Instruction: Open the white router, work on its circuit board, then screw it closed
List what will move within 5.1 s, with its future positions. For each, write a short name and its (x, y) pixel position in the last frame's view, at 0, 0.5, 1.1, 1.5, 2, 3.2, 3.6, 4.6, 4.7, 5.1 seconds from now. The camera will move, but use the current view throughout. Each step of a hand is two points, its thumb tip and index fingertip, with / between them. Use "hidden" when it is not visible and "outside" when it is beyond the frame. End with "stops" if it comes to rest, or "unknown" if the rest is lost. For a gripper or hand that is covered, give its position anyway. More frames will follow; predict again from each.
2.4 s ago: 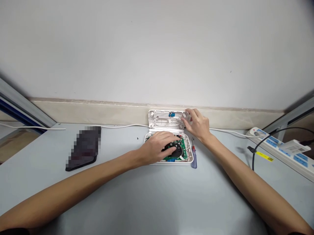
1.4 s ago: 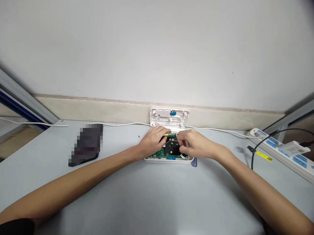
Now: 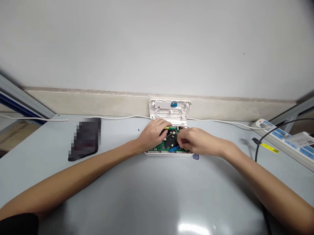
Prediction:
blue fiber connector with thin cable: (174, 149) (174, 132) (172, 132) (172, 132) (172, 132) (171, 135) stops
left hand: (167, 130)/(172, 128) (171, 130)/(173, 132) (172, 133)/(173, 134) (172, 133)/(172, 134) (172, 133)/(171, 134) (173, 138)/(170, 136) (172, 136)/(170, 135) (167, 134)/(168, 136) stops
right hand: (186, 145)/(184, 148) (184, 132)/(182, 134) (185, 130)/(182, 133) (185, 130)/(184, 131) (184, 130)/(185, 131) (176, 136)/(176, 137) (177, 136)/(178, 139) (175, 138)/(178, 142) stops

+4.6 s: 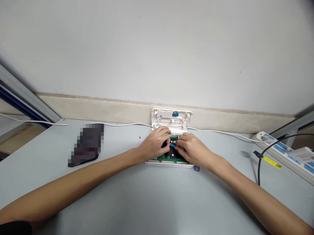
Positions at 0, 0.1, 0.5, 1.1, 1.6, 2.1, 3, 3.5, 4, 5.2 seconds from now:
left hand: (168, 142)/(169, 145) (168, 142)/(169, 145) (168, 142)/(169, 145) (169, 140)/(169, 143) (165, 134)/(167, 135) (166, 162)/(168, 139) (163, 166)/(169, 141) (163, 165)/(169, 140) (162, 165)/(169, 141) (162, 162)/(167, 142)
right hand: (176, 147)/(179, 151) (175, 146)/(179, 151) (174, 146)/(177, 150) (176, 143)/(177, 147) (179, 140)/(178, 141) (172, 155)/(169, 140) (172, 158)/(169, 144) stops

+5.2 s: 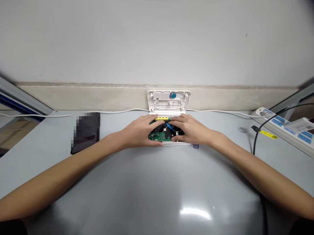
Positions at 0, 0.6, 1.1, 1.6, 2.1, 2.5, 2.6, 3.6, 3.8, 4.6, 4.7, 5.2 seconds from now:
right hand: (172, 139)/(169, 126) (174, 138)/(170, 126) (179, 134)/(179, 136) (178, 135)/(179, 136) (177, 135)/(182, 138) (176, 136)/(180, 139) (176, 136)/(179, 140) (176, 136)/(180, 140) (176, 136)/(178, 139) (178, 136)/(180, 140) (178, 136)/(180, 140) (179, 137)/(182, 141)

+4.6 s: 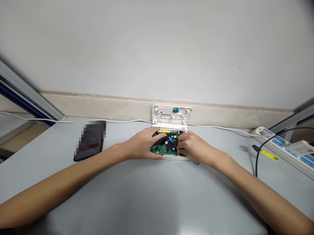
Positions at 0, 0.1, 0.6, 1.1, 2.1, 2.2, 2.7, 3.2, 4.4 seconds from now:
right hand: (179, 150)/(182, 154) (179, 150)/(181, 154) (180, 150)/(183, 155) (179, 148)/(182, 154) (178, 148)/(178, 151) (178, 149)/(179, 153) (178, 150)/(179, 154) (174, 152)/(169, 137) (180, 151)/(171, 140)

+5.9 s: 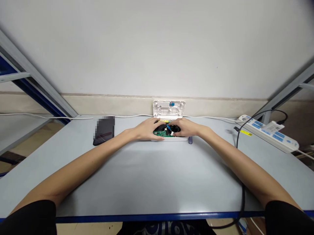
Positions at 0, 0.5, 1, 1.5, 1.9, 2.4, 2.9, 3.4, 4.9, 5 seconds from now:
blue fiber connector with thin cable: (169, 128) (169, 128) (169, 128) (169, 128) (168, 126) (170, 125) (170, 122) (172, 122) (170, 127) (171, 127)
left hand: (163, 139)/(166, 124) (163, 140)/(165, 126) (162, 141)/(165, 123) (161, 140)/(162, 122) (161, 141)/(162, 120) (160, 140)/(162, 117) (163, 133)/(166, 112) (167, 133)/(169, 113) (158, 140)/(163, 119) (157, 140)/(163, 119)
right hand: (174, 134)/(168, 129) (173, 134)/(168, 129) (172, 135)/(166, 125) (171, 135)/(167, 126) (173, 133)/(170, 123) (174, 132)/(174, 123) (175, 130)/(177, 120) (175, 137)/(165, 114) (170, 136)/(163, 126) (170, 136)/(162, 126)

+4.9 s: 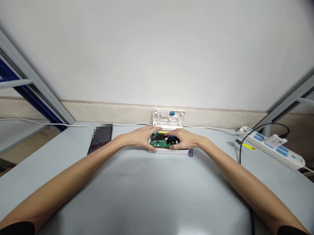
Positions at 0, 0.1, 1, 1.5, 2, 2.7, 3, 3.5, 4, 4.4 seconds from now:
right hand: (171, 148)/(163, 137) (170, 148)/(163, 137) (171, 146)/(167, 132) (173, 146)/(171, 134) (173, 146)/(171, 133) (173, 146)/(173, 134) (173, 146)/(173, 135) (173, 147)/(172, 135) stops

